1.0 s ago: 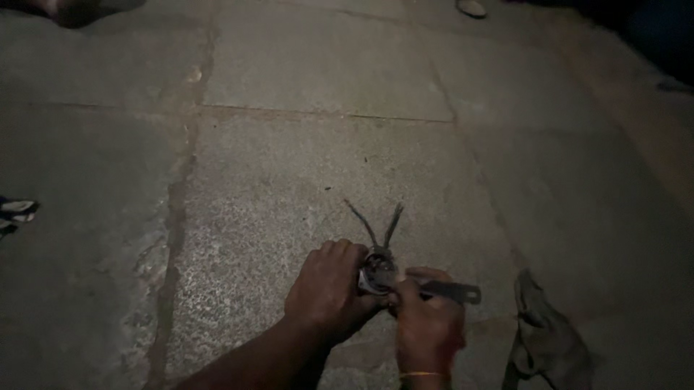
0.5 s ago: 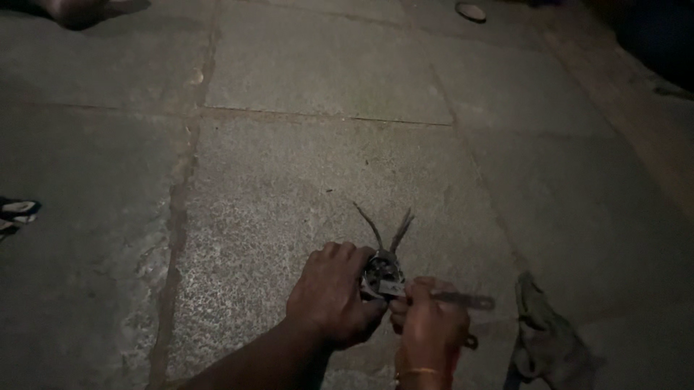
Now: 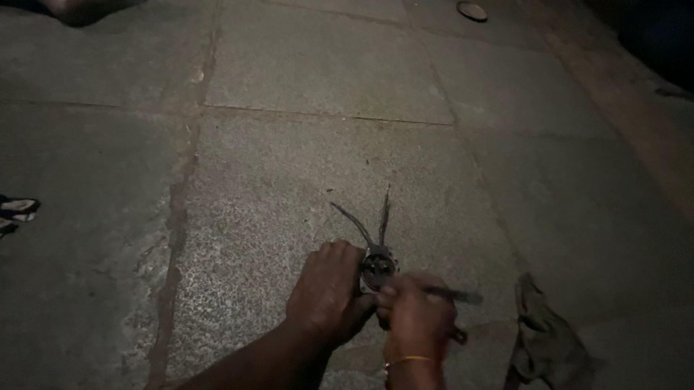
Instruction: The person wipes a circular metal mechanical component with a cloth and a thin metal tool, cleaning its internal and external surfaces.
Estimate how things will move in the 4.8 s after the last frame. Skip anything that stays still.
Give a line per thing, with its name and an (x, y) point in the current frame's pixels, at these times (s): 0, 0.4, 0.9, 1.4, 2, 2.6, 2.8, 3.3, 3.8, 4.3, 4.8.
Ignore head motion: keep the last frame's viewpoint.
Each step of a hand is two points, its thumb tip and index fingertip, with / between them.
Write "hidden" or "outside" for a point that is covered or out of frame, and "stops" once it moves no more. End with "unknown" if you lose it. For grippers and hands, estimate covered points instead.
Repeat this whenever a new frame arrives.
round metal component with tubes: (377, 270) (378, 273) (376, 270) (384, 271) stops
thin flat metal blade tool: (432, 290) (423, 291) (427, 291) (424, 294) (428, 301) (439, 303) (434, 300) (430, 302) (421, 310) (418, 309) (415, 307)
left hand: (389, 302)/(362, 262) (381, 306)/(359, 267) (384, 303)/(357, 264) (391, 304)/(366, 265) (395, 302)/(370, 267) (390, 302)/(384, 239) (400, 311)/(376, 258) (404, 312)/(367, 259) (396, 318)/(365, 261) (385, 294)/(366, 258) (383, 299)/(367, 263)
right hand: (395, 277)/(396, 274) (394, 279)/(396, 280) (395, 277)/(399, 273) (408, 281)/(407, 280) (406, 286)/(405, 285) (416, 293)/(422, 282) (411, 291)/(417, 282) (410, 287)/(411, 283) (407, 286)/(398, 290) (402, 281)/(397, 283) (400, 287)/(396, 283)

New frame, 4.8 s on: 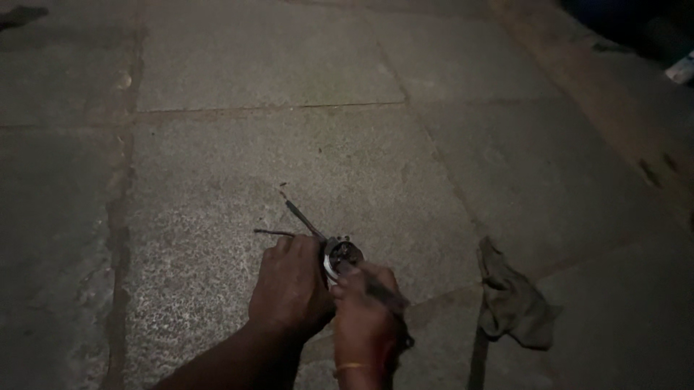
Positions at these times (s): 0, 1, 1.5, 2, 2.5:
thin flat metal blade tool: (373, 286) (383, 257) (376, 257) (379, 253) (383, 256)
left hand: (340, 284)/(320, 251) (346, 295)/(317, 248) (349, 296)/(318, 246) (349, 293)/(319, 245) (349, 288)/(317, 247)
right hand: (356, 269)/(353, 266) (362, 253)/(358, 252) (355, 248)/(352, 249) stops

